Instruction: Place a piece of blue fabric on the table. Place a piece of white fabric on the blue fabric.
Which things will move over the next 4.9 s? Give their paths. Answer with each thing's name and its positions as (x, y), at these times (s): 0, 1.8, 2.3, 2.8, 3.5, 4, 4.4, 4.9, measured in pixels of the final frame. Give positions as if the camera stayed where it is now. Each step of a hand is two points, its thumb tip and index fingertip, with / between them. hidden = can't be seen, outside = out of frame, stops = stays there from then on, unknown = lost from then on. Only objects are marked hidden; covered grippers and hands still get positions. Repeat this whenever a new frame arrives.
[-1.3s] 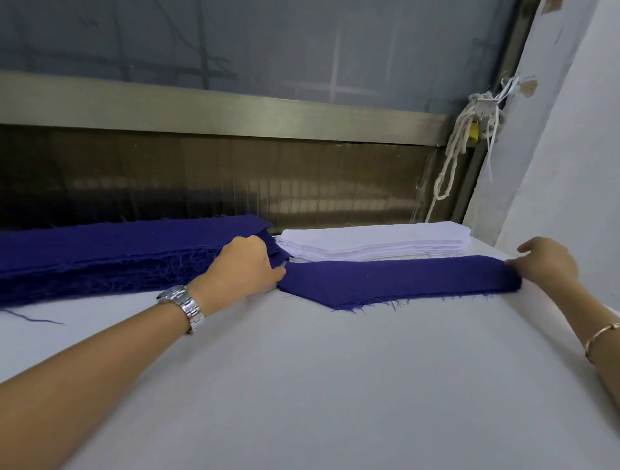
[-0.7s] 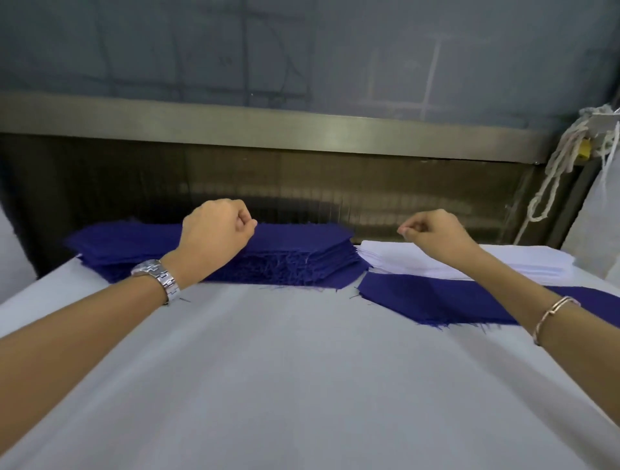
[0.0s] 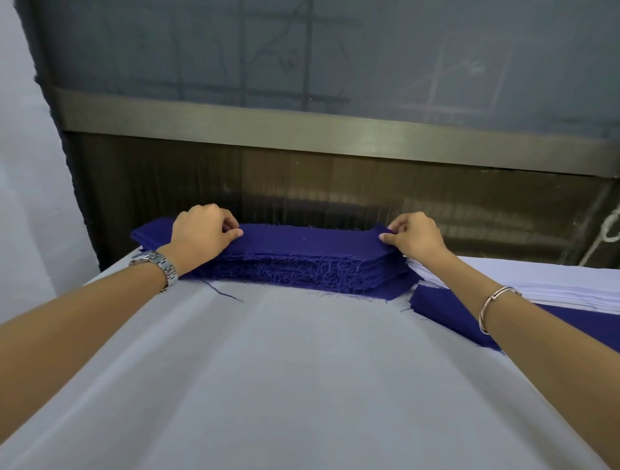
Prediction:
blue fabric collar piece: (271, 239) (376, 359) (379, 380) (369, 384) stops
white fabric interlining piece: (542, 274) (542, 274) (542, 274) (542, 274) (542, 274) (542, 274) (533, 269) (530, 266)
left hand: (240, 226)/(236, 222) (246, 320)/(244, 323) (239, 340)/(196, 329) (225, 305)/(212, 297) (421, 248)/(420, 245) (429, 252)/(421, 259) (431, 257)/(422, 256) (429, 260)/(422, 253)

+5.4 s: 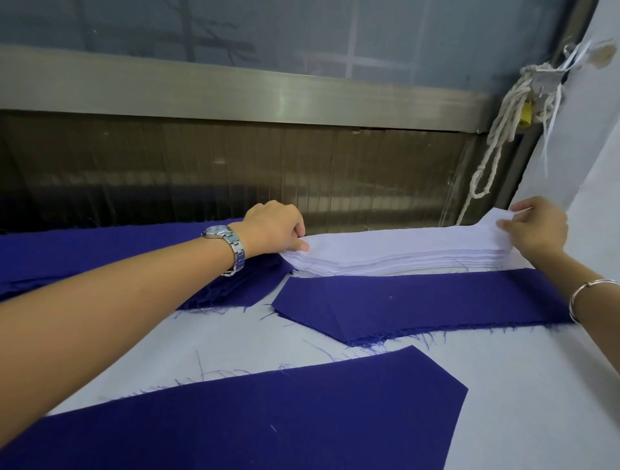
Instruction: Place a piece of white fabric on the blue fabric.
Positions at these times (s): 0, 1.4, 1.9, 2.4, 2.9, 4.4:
white fabric interlining piece: (397, 240) (407, 237) (412, 214) (359, 226) (242, 330) (213, 426)
left hand: (308, 244)/(301, 234) (311, 241)/(311, 230) (302, 188)/(298, 194) (212, 197)/(211, 209) outside outside
right hand: (499, 221)/(510, 212) (515, 229)/(523, 228) (528, 214)/(534, 215) (510, 221)/(510, 227) (439, 286)/(452, 302) (442, 408)/(447, 384)

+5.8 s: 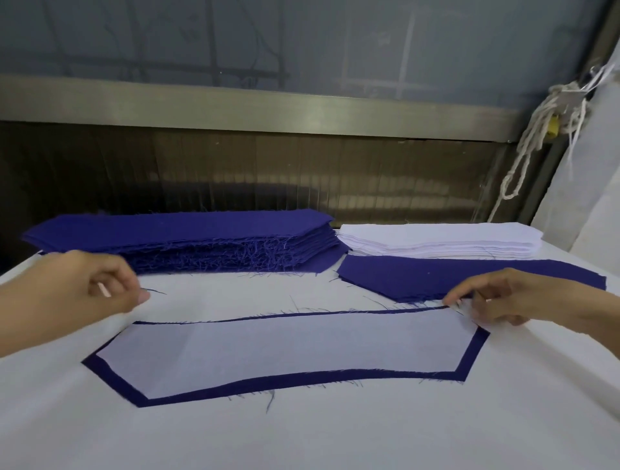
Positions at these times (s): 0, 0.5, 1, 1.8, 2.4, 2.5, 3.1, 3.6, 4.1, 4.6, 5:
white fabric interlining piece: (441, 234) (441, 234) (441, 234) (442, 229) (442, 228) (443, 228) (426, 204) (344, 250) (297, 335) (297, 347) (299, 345)
left hand: (145, 304)/(139, 295) (348, 230)/(351, 222) (374, 225)/(363, 232) (376, 228)/(365, 222) (373, 232)/(369, 224) (374, 228)/(364, 227) (339, 184)/(331, 202) (223, 241)/(217, 260) (138, 334)/(133, 346) (144, 342)/(135, 360) (149, 340)/(108, 357)
right hand: (467, 314)/(446, 308) (506, 232)/(504, 236) (532, 229)/(529, 237) (525, 228)/(526, 227) (534, 229)/(535, 225) (535, 230)/(538, 226) (534, 207)/(537, 212) (481, 233)/(484, 244) (458, 309)/(478, 317) (455, 324)/(468, 327) (452, 323)/(464, 322)

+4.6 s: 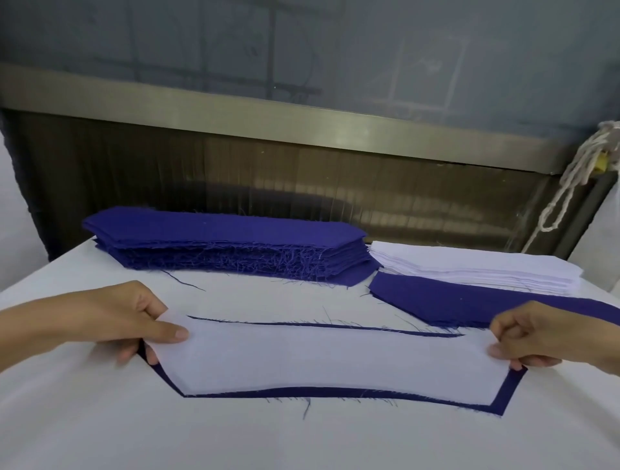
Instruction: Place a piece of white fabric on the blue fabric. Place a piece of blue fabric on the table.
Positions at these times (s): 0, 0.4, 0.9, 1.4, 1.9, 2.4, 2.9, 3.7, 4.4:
blue fabric collar piece: (228, 229) (228, 229) (228, 229) (228, 229) (228, 229) (228, 229) (243, 226) (247, 220) (244, 202)
left hand: (189, 336)/(174, 351) (193, 334)/(150, 346) (192, 337)/(141, 331) (172, 318)/(129, 333) (168, 228)/(170, 222) (199, 218)/(202, 208) (204, 225)/(208, 214) (206, 221)/(213, 196) (132, 176)/(130, 171)
right hand: (489, 354)/(502, 359) (485, 353)/(496, 354) (485, 355)/(500, 357) (493, 352)/(494, 346) (431, 272)/(432, 281) (343, 219)/(346, 227) (340, 229)/(344, 218) (353, 219)/(355, 214) (374, 203)/(378, 202)

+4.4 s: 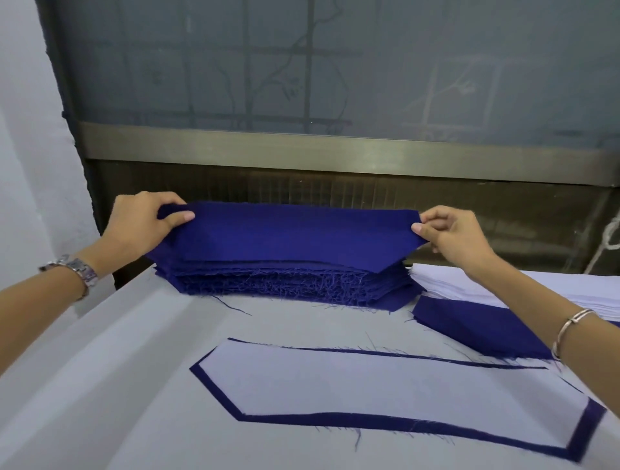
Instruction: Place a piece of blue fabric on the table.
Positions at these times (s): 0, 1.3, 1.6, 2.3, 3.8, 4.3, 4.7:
blue fabric collar piece: (291, 234) (389, 393) (391, 393) (389, 392) (388, 390) (382, 369) (477, 301)
left hand: (189, 211)/(186, 206) (241, 346)/(212, 366) (238, 350)/(204, 362) (235, 340)/(209, 338) (241, 357)/(243, 342) (237, 333)/(233, 337) (366, 293)/(347, 311)
right hand: (413, 226)/(418, 225) (549, 377)/(564, 379) (552, 380)/(564, 379) (554, 371)/(557, 374) (562, 399)/(528, 374) (554, 348)/(540, 338) outside

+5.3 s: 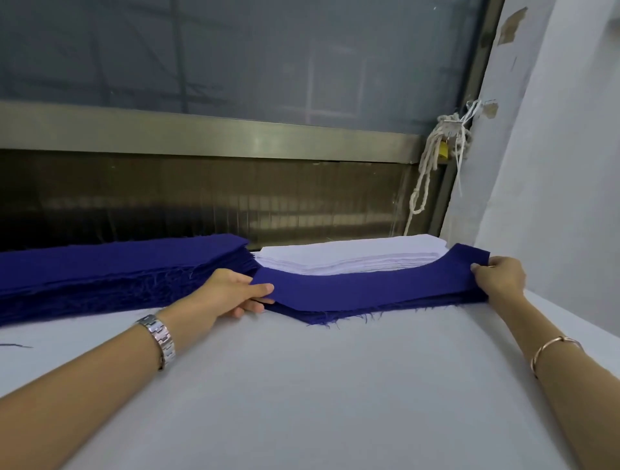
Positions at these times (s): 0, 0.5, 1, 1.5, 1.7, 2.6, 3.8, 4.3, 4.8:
blue fabric collar piece: (373, 290) (375, 291) (374, 291) (348, 294) stops
blue fabric collar piece: (107, 260) (107, 260) (107, 260) (107, 260) (107, 260) (89, 262) (96, 253) (90, 240) (180, 309)
left hand: (274, 288)/(269, 293) (270, 290)/(267, 299) (271, 295)/(256, 314) (158, 249)/(145, 261) (92, 243)/(86, 245) (23, 255)/(24, 252) (32, 257)/(42, 230) outside outside
right hand: (477, 269)/(475, 274) (482, 279)/(482, 283) (496, 291)/(491, 289) (362, 242)/(359, 239) (296, 230)/(289, 231) (230, 236)/(233, 227) (231, 216)/(231, 216) (249, 199)/(247, 197) (341, 263)/(347, 272)

